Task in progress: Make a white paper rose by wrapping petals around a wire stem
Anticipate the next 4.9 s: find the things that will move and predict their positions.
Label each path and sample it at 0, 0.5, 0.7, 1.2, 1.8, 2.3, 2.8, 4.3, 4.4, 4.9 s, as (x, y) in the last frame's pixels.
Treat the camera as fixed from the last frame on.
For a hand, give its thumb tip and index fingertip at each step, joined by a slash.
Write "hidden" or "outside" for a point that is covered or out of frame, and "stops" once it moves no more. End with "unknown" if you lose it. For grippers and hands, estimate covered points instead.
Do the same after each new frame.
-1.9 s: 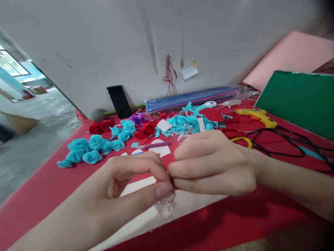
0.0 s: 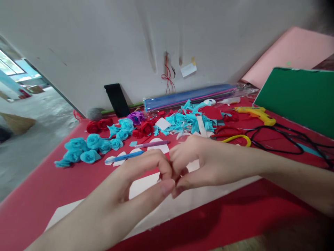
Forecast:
white paper rose on wire stem: (167, 190) (165, 189) (166, 191) (167, 191) (165, 195) (167, 208) (168, 204) (164, 203) (162, 201) (154, 192)
left hand: (172, 178)/(172, 191) (162, 172)/(168, 185) (162, 174)/(164, 186) (162, 177)/(167, 187) (162, 175)/(166, 189) (160, 178)/(166, 188) unknown
right hand: (175, 194)/(176, 197) (170, 170)/(176, 180) (170, 172)/(175, 182) (168, 174)/(173, 178) (187, 171)/(170, 173) (181, 178)/(179, 187) (176, 194)/(179, 174) (181, 186)/(174, 184) (177, 175)/(171, 175) (165, 179)/(171, 179)

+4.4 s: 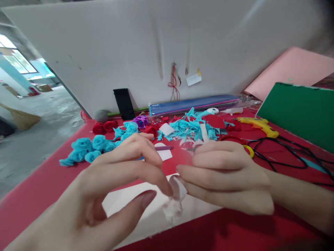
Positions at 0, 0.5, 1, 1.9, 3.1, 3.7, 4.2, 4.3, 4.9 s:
white paper rose on wire stem: (174, 204) (165, 195) (168, 197) (172, 194) (171, 203) (172, 201) (169, 196) (169, 195) (164, 189)
left hand: (145, 190)/(170, 203) (166, 211)/(173, 196) (167, 195)/(172, 187) (170, 184)/(169, 191) (175, 184)/(175, 202) (174, 187)/(175, 200) (175, 180)/(173, 196) (174, 182)/(173, 197) (155, 160)/(172, 186)
right hand: (188, 180)/(180, 180) (176, 183)/(180, 184) (176, 179)/(178, 181) (195, 180)/(178, 176) (186, 181)/(182, 184) (184, 191)/(180, 206) (186, 198)/(182, 211) (187, 199)/(183, 214) (177, 201)/(171, 202)

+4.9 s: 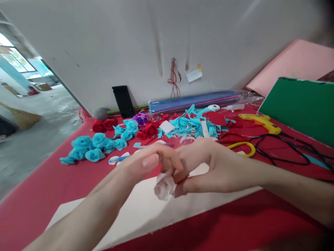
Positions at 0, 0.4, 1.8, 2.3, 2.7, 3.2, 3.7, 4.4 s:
white paper rose on wire stem: (164, 187) (173, 191) (177, 181) (177, 178) (175, 177) (175, 178) (176, 176) (179, 182)
left hand: (154, 157)/(172, 184) (154, 151)/(175, 176) (162, 192)/(173, 188) (162, 184)/(173, 186) (161, 183)/(171, 188) (155, 173)/(170, 167) (170, 170)/(174, 175) (164, 177)/(170, 180)
right hand: (177, 199)/(171, 200) (176, 178)/(177, 183) (200, 171)/(179, 164) (195, 164)/(179, 163) (191, 165)/(180, 165) (197, 165)/(178, 163) (182, 161)/(177, 162) (181, 173)/(175, 174)

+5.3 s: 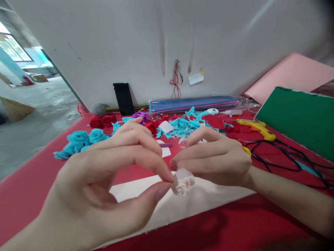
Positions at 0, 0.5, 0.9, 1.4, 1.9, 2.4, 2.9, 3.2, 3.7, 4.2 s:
white paper rose on wire stem: (183, 182) (182, 183) (182, 184) (182, 187) (181, 185) (180, 174) (172, 173) (174, 171) (169, 173) (171, 171)
left hand: (169, 176)/(171, 181) (162, 175)/(165, 184) (168, 171)/(166, 181) (179, 176)/(181, 186) (177, 172)/(180, 181) (166, 154)/(177, 173) (163, 159)/(176, 163) (166, 155)/(175, 167) (156, 155)/(157, 156) (156, 144)/(168, 154)
right hand: (180, 168)/(178, 173) (185, 171)/(178, 174) (186, 166)/(182, 173) (185, 165)/(182, 172) (185, 169)/(181, 172) (185, 171)/(178, 174) (177, 169)/(175, 172) (177, 167)/(175, 168) (174, 174)/(174, 179) (175, 172)/(170, 174)

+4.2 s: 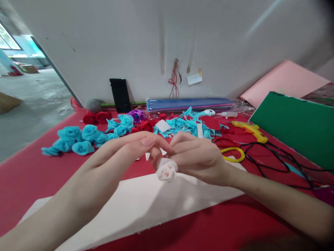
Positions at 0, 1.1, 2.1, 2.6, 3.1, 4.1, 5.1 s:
white paper rose on wire stem: (166, 170) (182, 131) (176, 146) (171, 146) (184, 119) (144, 150) (141, 149)
left hand: (152, 142)/(164, 152) (175, 154)/(186, 154) (177, 161)/(172, 162) (172, 159)/(171, 162) (181, 171)/(180, 165) (127, 161)/(128, 157) (130, 163)/(131, 158)
right hand: (170, 170)/(165, 173) (174, 144)/(178, 152) (169, 164)/(172, 171) (171, 157)/(169, 168) (183, 129)/(175, 139) (147, 153)/(146, 161) (140, 150)/(140, 159)

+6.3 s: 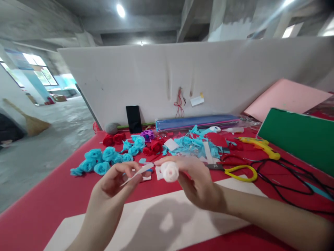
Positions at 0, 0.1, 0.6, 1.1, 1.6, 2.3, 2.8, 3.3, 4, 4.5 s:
white paper rose on wire stem: (170, 172) (176, 175) (187, 166) (185, 171) (184, 196) (175, 169) (190, 155) (191, 164) (192, 169) (193, 165)
white paper petal: (141, 172) (144, 171) (166, 145) (175, 157) (179, 176) (164, 158) (168, 155) (166, 152) (183, 154) (184, 152)
left hand: (139, 171)/(133, 180) (142, 172)/(137, 179) (165, 148)/(154, 143) (181, 170)/(184, 175) (197, 204)/(194, 199) (178, 170)/(178, 169) (168, 159)/(176, 155) (164, 153)/(161, 152) (182, 178)/(194, 155) (181, 186)/(194, 164)
right hand: (174, 172)/(166, 179) (179, 176)/(171, 182) (188, 173)/(184, 187) (186, 178)/(186, 206) (191, 213)/(186, 214) (179, 174)/(168, 182) (186, 160)/(173, 169) (185, 168)/(172, 182) (181, 178)/(176, 181) (188, 170)/(182, 165)

